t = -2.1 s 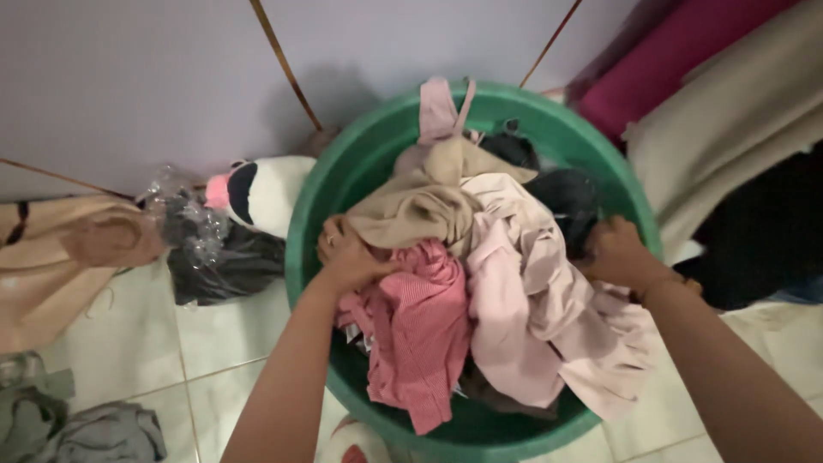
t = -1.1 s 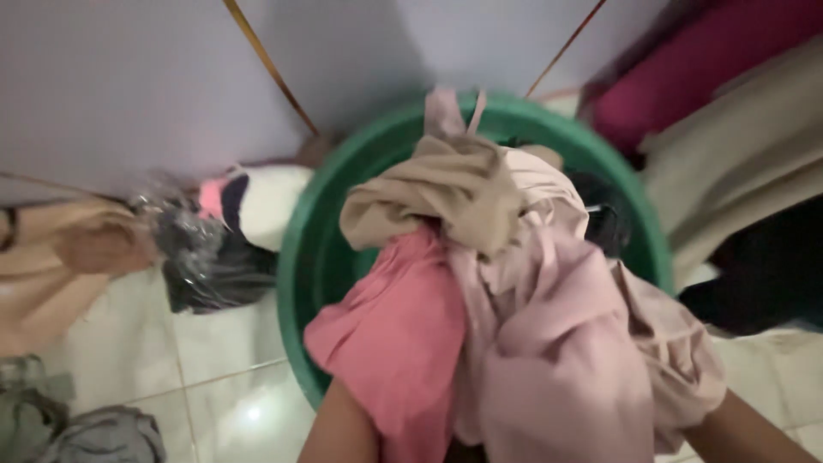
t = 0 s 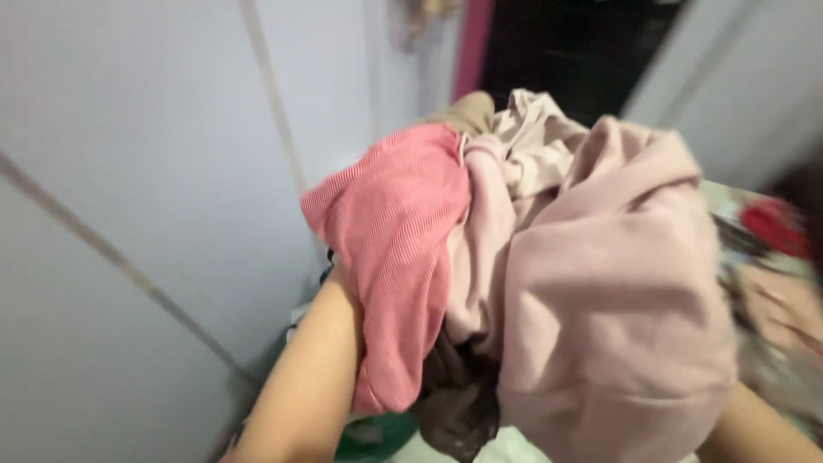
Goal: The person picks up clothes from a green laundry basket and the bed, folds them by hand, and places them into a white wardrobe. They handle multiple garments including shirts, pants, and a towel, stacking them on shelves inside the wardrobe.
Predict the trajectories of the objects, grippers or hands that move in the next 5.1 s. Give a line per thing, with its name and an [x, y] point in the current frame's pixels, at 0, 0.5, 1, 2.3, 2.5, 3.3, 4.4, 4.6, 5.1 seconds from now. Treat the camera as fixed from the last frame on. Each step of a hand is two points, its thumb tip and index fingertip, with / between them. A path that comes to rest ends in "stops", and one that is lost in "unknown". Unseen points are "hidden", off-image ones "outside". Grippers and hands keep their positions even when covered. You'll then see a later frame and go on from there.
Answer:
bundle of pink, beige and brown laundry: [521, 270] outside hidden outside outside outside stops
right hand: [570, 281]/[594, 257] outside unknown

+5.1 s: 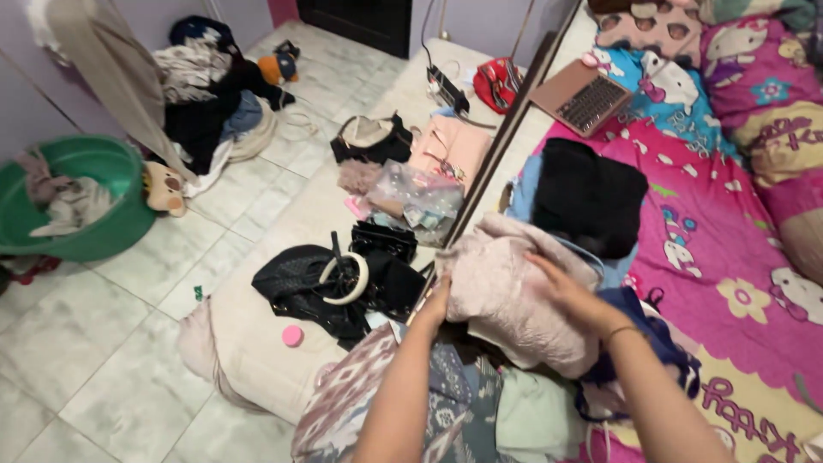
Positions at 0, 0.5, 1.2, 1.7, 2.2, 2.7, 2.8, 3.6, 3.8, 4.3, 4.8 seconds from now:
folded stack with pale pink textured cloth: [521, 296] [514, 288] [396, 407] outside outside outside outside outside outside outside outside
left hand: [448, 272]/[458, 283] [423, 283]/[475, 290] [345, 293]/[382, 270] outside outside unknown
right hand: [535, 294]/[526, 257] [532, 280]/[550, 257] [397, 281]/[405, 217] outside outside outside outside outside outside outside outside

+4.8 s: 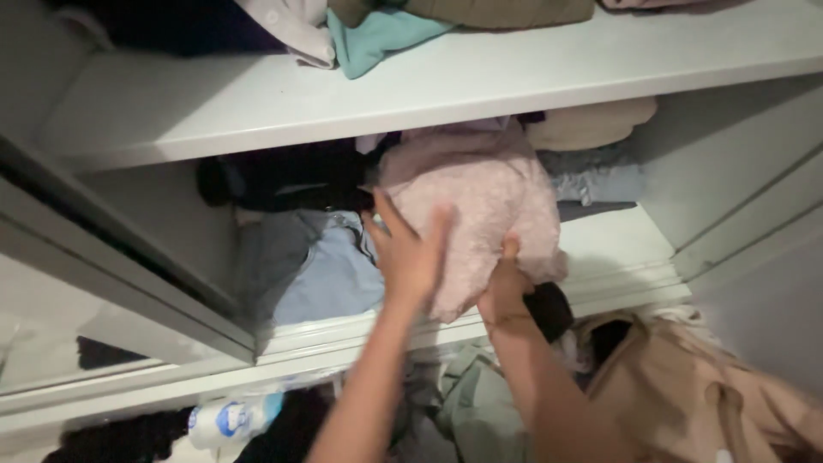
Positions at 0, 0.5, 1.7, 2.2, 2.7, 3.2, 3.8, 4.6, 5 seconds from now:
folded stack with pale pink textured cloth: [473, 216] [447, 232] [456, 213] [450, 238] [449, 212] [453, 193] [450, 225] [452, 235] [445, 216]
left hand: [449, 210]/[374, 189] [457, 250]/[425, 195] [437, 210]/[404, 212] [409, 267]/[410, 295] [429, 212]/[423, 230] [434, 203]/[441, 219] [419, 223]/[424, 227] [420, 264]/[402, 204] [432, 265]/[389, 197]
right hand: [519, 234]/[491, 239] [485, 240]/[487, 237] [493, 200]/[485, 192] [554, 232]/[540, 275] [464, 234]/[485, 216] [470, 208]/[469, 207] [462, 264]/[485, 218] [430, 236]/[432, 203] [447, 292]/[439, 270]

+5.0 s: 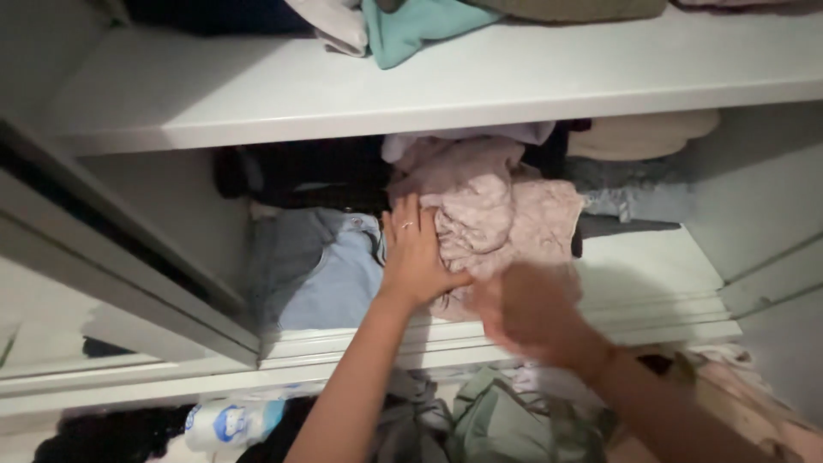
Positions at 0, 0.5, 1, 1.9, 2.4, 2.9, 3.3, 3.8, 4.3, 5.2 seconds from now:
folded stack with pale pink textured cloth: [486, 225] [489, 218] [492, 216] [493, 219] [493, 227] [484, 235] [489, 233] [480, 311] [480, 311] hidden
left hand: [470, 277]/[429, 203] [479, 257]/[449, 207] [487, 267]/[468, 181] [511, 271]/[471, 187] [495, 251]/[480, 183] [473, 270]/[493, 212] [504, 319]/[478, 215] [547, 357]/[536, 309] outside unknown
right hand: [483, 305]/[476, 281] [515, 287]/[507, 277] [526, 287]/[506, 258] [509, 241]/[581, 255] [514, 222]/[531, 223] [521, 234]/[531, 225] [509, 272]/[592, 186] [640, 284]/[622, 235] outside unknown

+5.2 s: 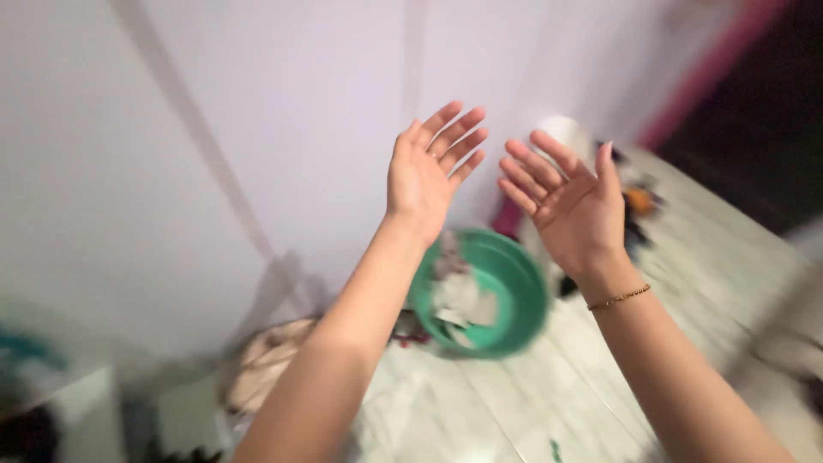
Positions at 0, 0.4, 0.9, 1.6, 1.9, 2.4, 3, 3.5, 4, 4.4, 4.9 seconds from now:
left hand: [413, 122]/[453, 106] outside unknown

